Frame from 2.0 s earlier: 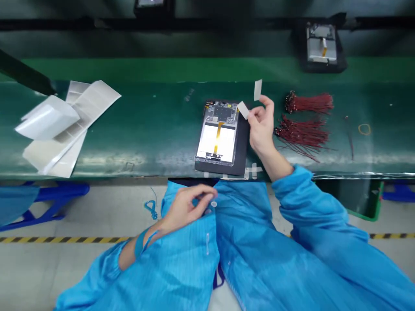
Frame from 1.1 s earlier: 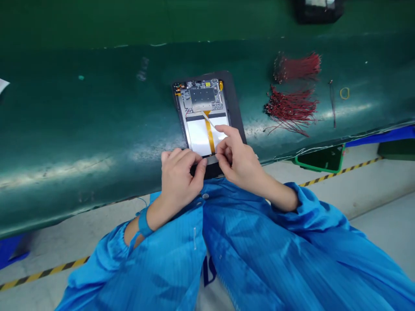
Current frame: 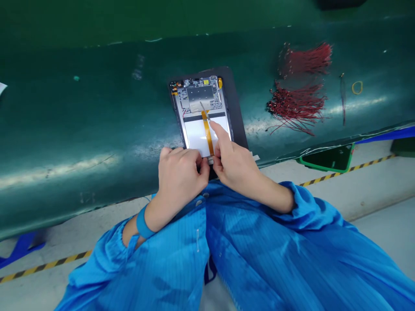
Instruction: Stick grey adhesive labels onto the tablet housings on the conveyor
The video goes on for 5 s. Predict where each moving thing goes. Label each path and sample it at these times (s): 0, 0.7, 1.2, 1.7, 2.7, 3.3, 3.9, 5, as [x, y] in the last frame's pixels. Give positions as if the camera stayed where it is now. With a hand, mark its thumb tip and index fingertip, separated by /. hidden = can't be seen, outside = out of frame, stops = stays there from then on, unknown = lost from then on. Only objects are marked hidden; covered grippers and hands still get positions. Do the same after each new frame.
grey adhesive label: [205, 113] [240, 127] [214, 148] [277, 88] [268, 85] [260, 62] [225, 129] [206, 132]
thin red wire lead: hidden hidden hidden hidden [264, 132] [250, 123] [225, 160] [226, 160]
left hand: [203, 161]/[197, 171] [189, 174]/[195, 162] [201, 175]/[208, 160] [207, 178]/[217, 165] [247, 146]/[250, 141] [245, 127]/[237, 130] [205, 170]/[213, 164] [214, 171]/[224, 165]
right hand: [218, 158]/[207, 122] [228, 169]/[238, 137] [230, 171]/[232, 150] [271, 129]/[281, 98] [266, 132]/[266, 99] [254, 122]/[254, 73] [235, 160]/[232, 139] [233, 157]/[218, 138]

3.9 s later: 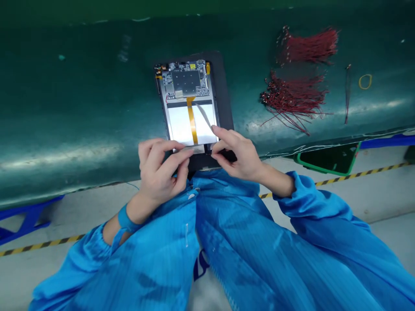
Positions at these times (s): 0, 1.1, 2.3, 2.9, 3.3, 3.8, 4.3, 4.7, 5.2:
grey adhesive label: [204, 117] [186, 120] [256, 115] [260, 95] [258, 94] [259, 93] [264, 92] stops
left hand: [185, 161]/[193, 154] [196, 163]/[207, 157] [179, 157]/[166, 130] [151, 73]/[155, 78] [160, 77]/[157, 78] [160, 74]/[156, 80] [141, 69]/[138, 69] [57, 69]/[32, 56] [51, 74]/[55, 67]
right hand: [217, 152]/[208, 127] [217, 149]/[197, 127] [228, 161]/[257, 126] [237, 140]/[256, 105] [238, 142]/[258, 105] [239, 142]/[258, 105] [239, 141]/[260, 103] [237, 144]/[259, 103] [237, 145]/[261, 105]

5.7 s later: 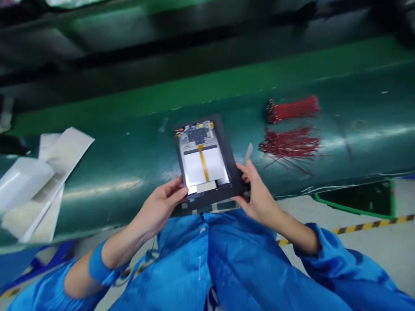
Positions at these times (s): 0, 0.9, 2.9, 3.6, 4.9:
open tablet on black foam pad: [203, 158] [315, 71] stops
open tablet on white-edged black pad: hidden hidden [56, 55] [201, 173] [197, 169]
grey adhesive label: [206, 187] [258, 62] [258, 62] [258, 62] hidden
grey adhesive label: [249, 151] [268, 83] [185, 96] [240, 155] [197, 104]
left hand: [192, 189]/[193, 179] [220, 92]/[217, 82] [33, 54]/[41, 58] [180, 185]/[174, 191] [196, 217]/[175, 184]
right hand: [233, 192]/[246, 160] [252, 126]/[278, 87] [183, 140]/[184, 105] [228, 209]/[237, 166] [198, 158]/[196, 120]

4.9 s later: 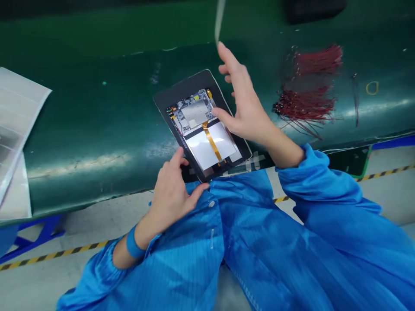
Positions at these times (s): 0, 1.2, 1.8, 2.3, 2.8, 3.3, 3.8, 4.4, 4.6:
grey adhesive label: [220, 21] [217, 166] [219, 166] [208, 165] [210, 165] stops
thin red wire lead: hidden hidden hidden hidden [292, 113] [333, 77] [297, 91] [228, 154] [223, 156]
left hand: [205, 182]/[180, 147] [207, 179]/[215, 168] [207, 177]/[214, 168] [203, 176]/[222, 164] [202, 172]/[220, 161] [219, 157]/[229, 153] [216, 156]/[226, 154] [221, 157]/[219, 156] [220, 159]/[220, 159]
right hand: [211, 113]/[213, 53] [225, 162]/[227, 166] [226, 158]/[235, 157] [295, 125]/[289, 125] [297, 114]/[292, 119] [355, 66]/[338, 77] [295, 101]/[313, 101] [235, 161]/[237, 159] [227, 158]/[231, 161]

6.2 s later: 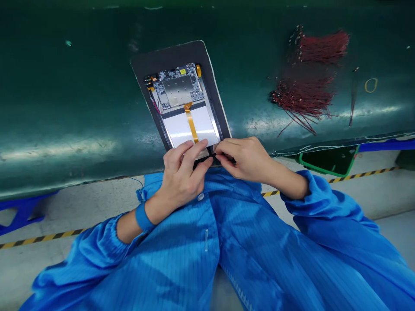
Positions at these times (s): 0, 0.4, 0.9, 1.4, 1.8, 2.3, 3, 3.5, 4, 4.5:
left hand: [202, 166]/[212, 162] [156, 123]/[160, 113] [157, 85]/[145, 88] [149, 88]/[140, 85] [88, 70]/[86, 69] [91, 58]/[58, 51] [142, 91]/[142, 93] [136, 92]/[137, 95] [90, 55]/[67, 58] [44, 56]/[43, 53]
right hand: [220, 155]/[220, 159] [223, 145]/[226, 149] [224, 146]/[226, 149] [224, 147]/[226, 149] [224, 147]/[226, 150] [224, 146]/[225, 150] [224, 147]/[225, 150] [224, 146]/[225, 150] [224, 147]/[225, 150] [226, 144]/[226, 148]

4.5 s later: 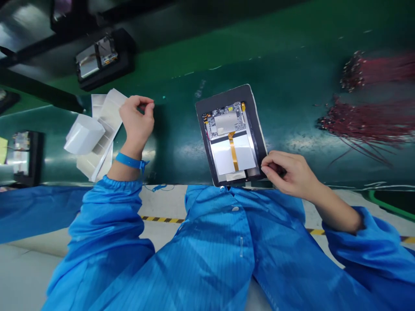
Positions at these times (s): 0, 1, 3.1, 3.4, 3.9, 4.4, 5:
open tablet on white-edged black pad: [230, 141] [228, 134] outside stops
open tablet on black foam pad: [97, 59] [97, 59] hidden [209, 129] [216, 149] stops
grey adhesive label: [235, 175] [226, 169] outside stops
curled white label backing sheet: [84, 135] [84, 135] [84, 135] [84, 135] [84, 135] [61, 139] [131, 185]
left hand: [153, 105]/[153, 104] [205, 162]/[195, 134] unknown
right hand: [265, 168]/[265, 172] [247, 152]/[255, 136] [267, 155]/[258, 146] [255, 156]/[256, 125] [271, 130]/[271, 108] [244, 140]/[239, 138] [184, 181]/[190, 155]

